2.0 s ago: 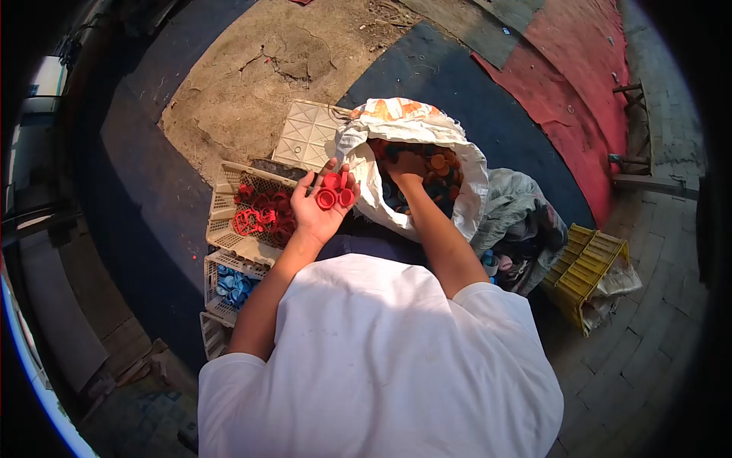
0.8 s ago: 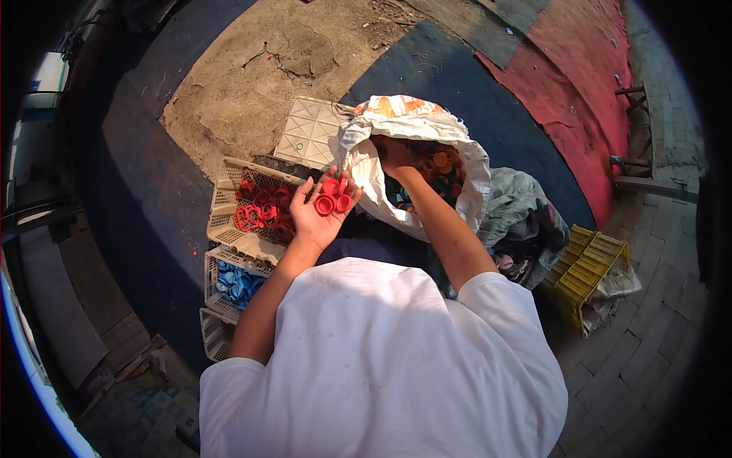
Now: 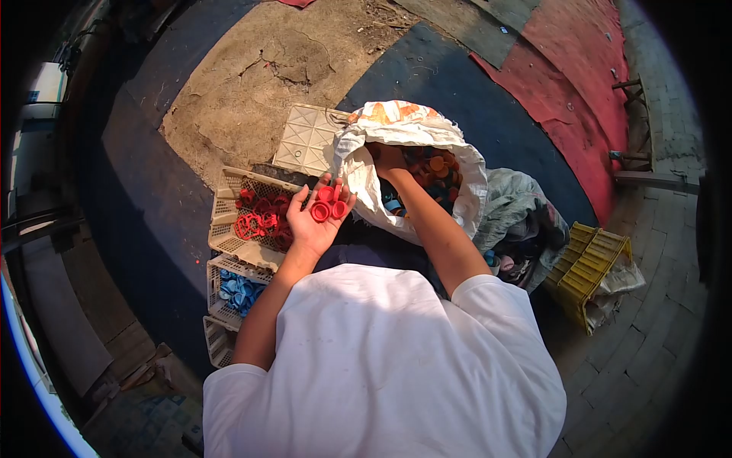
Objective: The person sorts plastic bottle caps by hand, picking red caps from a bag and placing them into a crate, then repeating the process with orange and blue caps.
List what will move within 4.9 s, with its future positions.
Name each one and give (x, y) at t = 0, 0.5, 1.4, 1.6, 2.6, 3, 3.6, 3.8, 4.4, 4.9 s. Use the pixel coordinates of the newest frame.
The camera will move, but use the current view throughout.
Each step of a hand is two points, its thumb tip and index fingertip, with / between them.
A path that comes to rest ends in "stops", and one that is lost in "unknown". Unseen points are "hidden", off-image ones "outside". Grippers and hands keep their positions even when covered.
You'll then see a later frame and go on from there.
bunch of red bottle caps: (327, 205) (333, 201) (353, 195) (358, 192) (345, 199) (340, 196) (349, 191) (345, 192) (338, 186) (288, 194)
left hand: (305, 187)/(327, 176) (309, 182)/(331, 173) (332, 172)/(357, 165) (338, 170)/(365, 168) (328, 176)/(345, 169) (322, 175)/(339, 168) (329, 173)/(347, 163) (326, 174)/(345, 164) (310, 171)/(332, 158) (254, 193)/(269, 167)
right hand: (365, 152)/(368, 142) (394, 168)/(402, 155) (400, 187)/(410, 165) (357, 202)/(362, 174) (389, 169)/(387, 164) (397, 158)/(392, 159) (369, 185)/(370, 186) (360, 186)/(365, 185) (369, 146)/(339, 136) (309, 155)/(282, 148)

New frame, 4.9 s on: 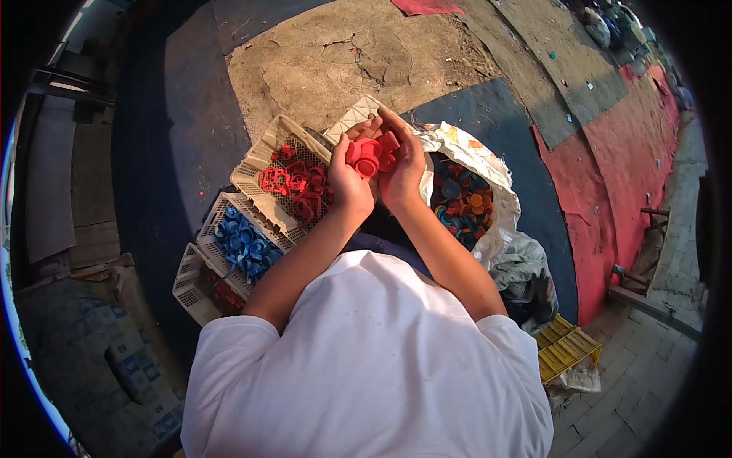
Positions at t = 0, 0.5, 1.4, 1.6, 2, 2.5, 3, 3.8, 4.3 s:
bunch of red bottle caps: (372, 155) (324, 185) (299, 192) (296, 193) (302, 201) (308, 197) (308, 185) stops
left hand: (343, 137)/(366, 123) (269, 183)/(285, 163) (210, 221)/(220, 210) (194, 226)/(205, 211) (223, 216)/(233, 205) (235, 206)/(251, 192) (237, 194)/(250, 182) (242, 201)/(252, 189) (264, 211)/(270, 206)
right hand: (410, 131)/(385, 115) (321, 157)/(305, 148) (239, 205)/(235, 193) (224, 215)/(222, 198) (250, 206)/(247, 197) (267, 194)/(261, 191) (270, 183)/(265, 185) (266, 187)/(266, 190) (301, 206)/(297, 207)

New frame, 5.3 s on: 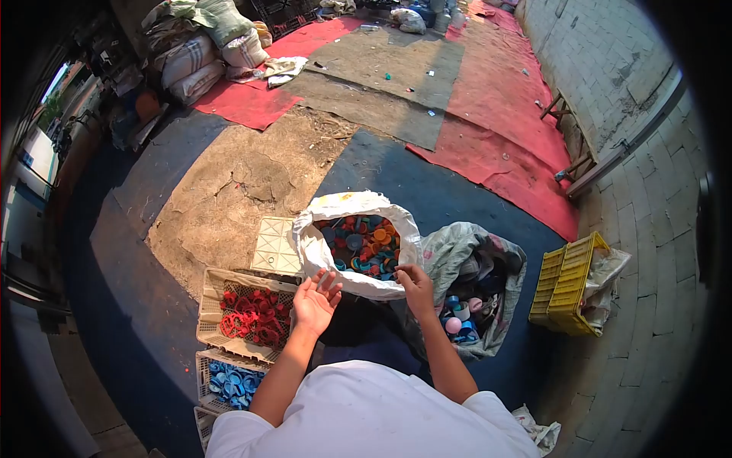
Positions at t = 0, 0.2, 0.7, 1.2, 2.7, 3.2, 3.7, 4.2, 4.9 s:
bunch of orange bottle caps: hidden hidden hidden hidden (339, 249) (347, 243) (324, 254) (315, 257) (310, 253)
left hand: (308, 278)/(323, 271) (328, 268)/(344, 256) (356, 289)/(347, 274) (359, 282)/(361, 272) (328, 225)/(345, 230) (325, 226)/(350, 218) (306, 234)/(329, 223) (296, 237)/(319, 225) (291, 233)/(314, 223)
right hand: (400, 270)/(397, 267) (405, 275)/(404, 270) (390, 281)/(392, 273) (371, 238)/(376, 233) (358, 264)/(348, 238) (337, 279)/(326, 256) (372, 248)/(369, 241) (376, 248)/(375, 238) (378, 246)/(379, 237)

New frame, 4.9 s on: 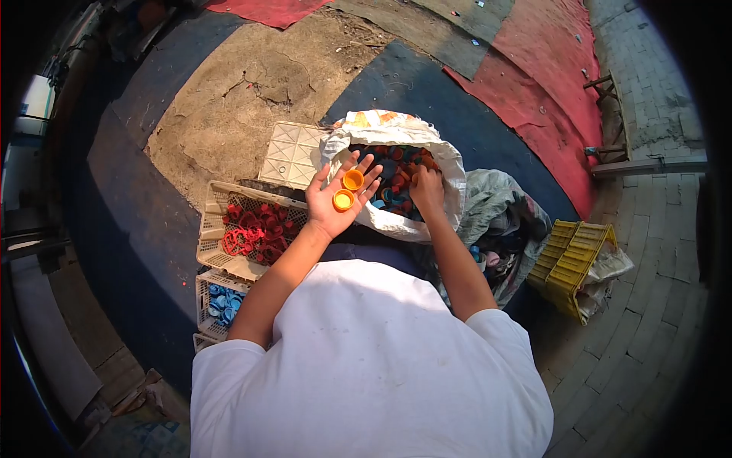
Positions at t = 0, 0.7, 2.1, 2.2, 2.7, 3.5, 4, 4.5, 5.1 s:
bunch of orange bottle caps: (348, 190) (343, 186) (336, 191) (336, 190) (335, 190) (341, 187) (340, 187) (335, 192) (333, 195)
left hand: (327, 163)/(357, 151) (335, 159)/(360, 150) (320, 169)/(341, 155) (321, 168)/(342, 155) (318, 168)/(340, 155) (326, 164)/(347, 151) (321, 167)/(342, 153) (315, 173)/(334, 157) (313, 175)/(333, 159)
right hand: (416, 181)/(420, 172) (340, 203)/(344, 174) (410, 165)/(415, 164) (412, 164)/(418, 162) (411, 164)/(415, 161) (397, 156)/(393, 162) (358, 210)/(356, 191) (404, 182)/(408, 173) (387, 203)/(386, 187)

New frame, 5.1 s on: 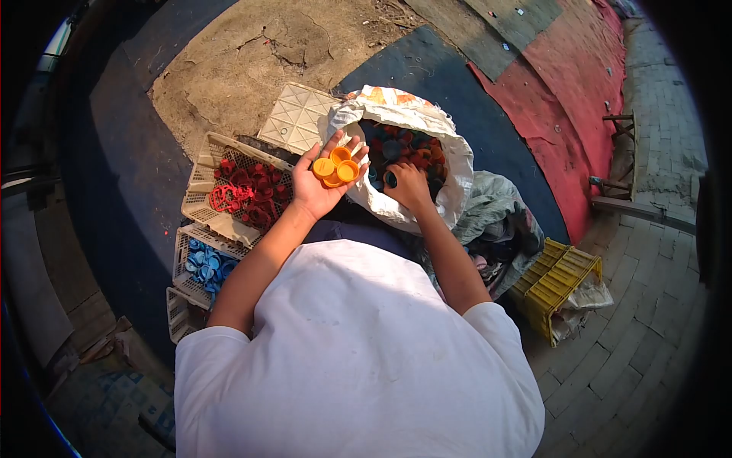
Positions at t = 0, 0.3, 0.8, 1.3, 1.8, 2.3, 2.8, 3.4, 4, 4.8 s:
bunch of orange bottle caps: (335, 168) (338, 167) (340, 166) (344, 165) (342, 163) (322, 202) (301, 228) (250, 328) (242, 330) (229, 320)
left hand: (317, 144)/(342, 131) (318, 144)/(342, 130) (320, 141)/(344, 129) (318, 143)/(345, 130) (304, 153)/(330, 135) (278, 210)/(295, 181) (251, 279)/(259, 256) (235, 393)/(228, 387) (220, 380)/(213, 371) (203, 368)/(201, 356)
right hand: (388, 186)/(389, 170) (393, 175)/(399, 157) (403, 155)/(415, 139) (356, 156)/(356, 137) (358, 138)/(341, 127) (332, 175)/(310, 168) (284, 246)/(268, 236) (227, 373)/(222, 368) (209, 357)/(210, 357) (199, 342)/(203, 342)

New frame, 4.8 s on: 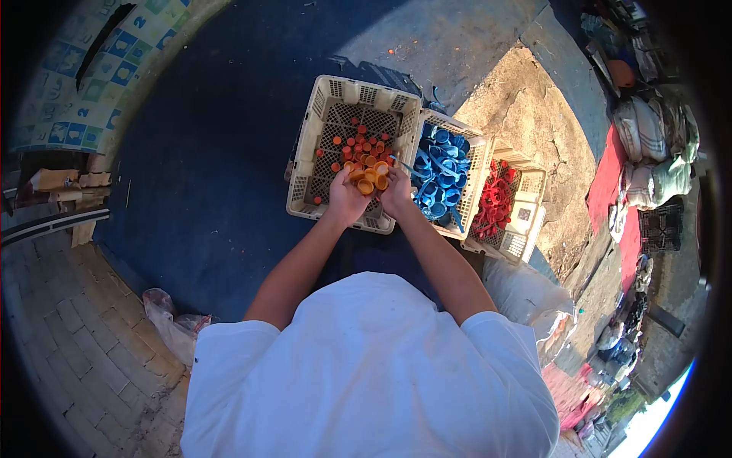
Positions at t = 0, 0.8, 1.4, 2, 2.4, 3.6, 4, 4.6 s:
bunch of orange bottle caps: (369, 177) (357, 158) (357, 158) (357, 158) hidden hidden hidden hidden
left hand: (346, 167)/(365, 165) (347, 171)/(358, 172) (410, 212)/(417, 217) (515, 314)/(510, 318) (536, 317)/(532, 319) (574, 331)/(565, 339) (578, 335)/(568, 344) (578, 334)/(570, 345)
right hand: (391, 167)/(379, 165) (411, 185)/(400, 184) (463, 271)/(460, 266) (489, 348)/(487, 344) (516, 362)/(517, 361) (530, 351)/(529, 351) (562, 353)/(562, 351) (530, 349)/(531, 351)

